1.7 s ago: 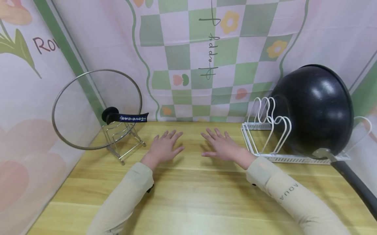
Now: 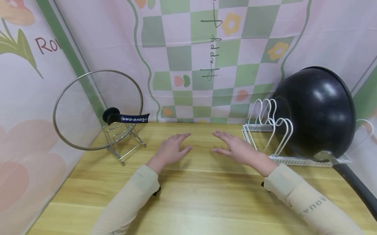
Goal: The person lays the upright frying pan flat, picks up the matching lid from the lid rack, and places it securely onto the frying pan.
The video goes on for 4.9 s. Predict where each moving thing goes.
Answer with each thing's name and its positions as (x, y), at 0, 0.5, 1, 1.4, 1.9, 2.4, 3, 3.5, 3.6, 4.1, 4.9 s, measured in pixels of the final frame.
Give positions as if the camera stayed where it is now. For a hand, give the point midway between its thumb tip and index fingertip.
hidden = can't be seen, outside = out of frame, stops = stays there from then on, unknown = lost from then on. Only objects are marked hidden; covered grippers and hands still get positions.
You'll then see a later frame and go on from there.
left hand: (199, 140) (201, 139) (204, 139) (209, 140) (214, 140) (221, 141) (232, 143) (241, 143) (242, 143) (251, 145) (260, 141)
right hand: (221, 141) (227, 138) (233, 137) (240, 136) (248, 133) (261, 130) (274, 122) (280, 119) (280, 119) (281, 120) (279, 123)

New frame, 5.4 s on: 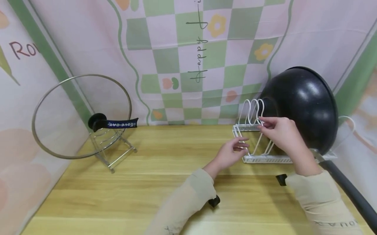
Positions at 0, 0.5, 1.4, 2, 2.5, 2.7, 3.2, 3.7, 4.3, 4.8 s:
left hand: (257, 144) (263, 147) (265, 148) (266, 148) (265, 148) (264, 148) (260, 146) (258, 145) (255, 145) (253, 144)
right hand: (266, 124) (266, 123) (267, 123) (267, 123) (267, 123) (265, 122) (262, 120) (259, 120) (256, 119) (254, 119)

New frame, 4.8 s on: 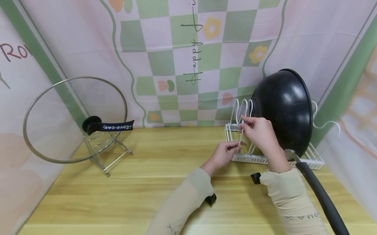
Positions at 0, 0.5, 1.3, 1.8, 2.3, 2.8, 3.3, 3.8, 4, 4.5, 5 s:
white wire pan rack: (272, 144) (270, 144) (269, 145) (267, 144) (266, 144) (265, 144) (264, 144) (263, 144) (262, 144) stops
left hand: (249, 145) (247, 144) (245, 144) (243, 143) (242, 143) (239, 142) (237, 141) (236, 141) (235, 140) (232, 139) (229, 139)
right hand: (249, 121) (248, 120) (244, 119) (242, 118) (240, 117) (239, 116) (237, 116) (235, 115) (234, 115) (232, 114) (230, 113)

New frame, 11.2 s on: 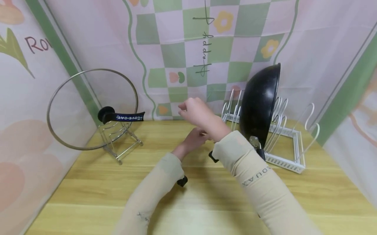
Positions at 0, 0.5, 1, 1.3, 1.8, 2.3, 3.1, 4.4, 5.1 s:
left hand: (221, 134) (220, 140) (219, 145) (221, 148) (230, 153) (233, 158) (243, 167) (267, 193) (281, 192)
right hand: (186, 110) (200, 124) (209, 139) (213, 143) (231, 146) (250, 151) (278, 154) (262, 160) (262, 162)

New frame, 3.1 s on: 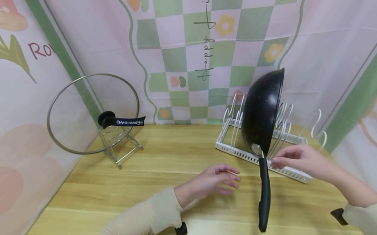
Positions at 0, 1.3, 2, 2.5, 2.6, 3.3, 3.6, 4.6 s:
black frying pan: (262, 112) (262, 112) (262, 112) (262, 112) (262, 112) (262, 112) (262, 112) (270, 98)
left hand: (245, 175) (270, 204) (284, 203) (282, 207) (280, 206) (279, 203) (279, 202) (280, 195)
right hand: (282, 163) (265, 168) (264, 170) (264, 170) (264, 170) (264, 169) (264, 167) (266, 162)

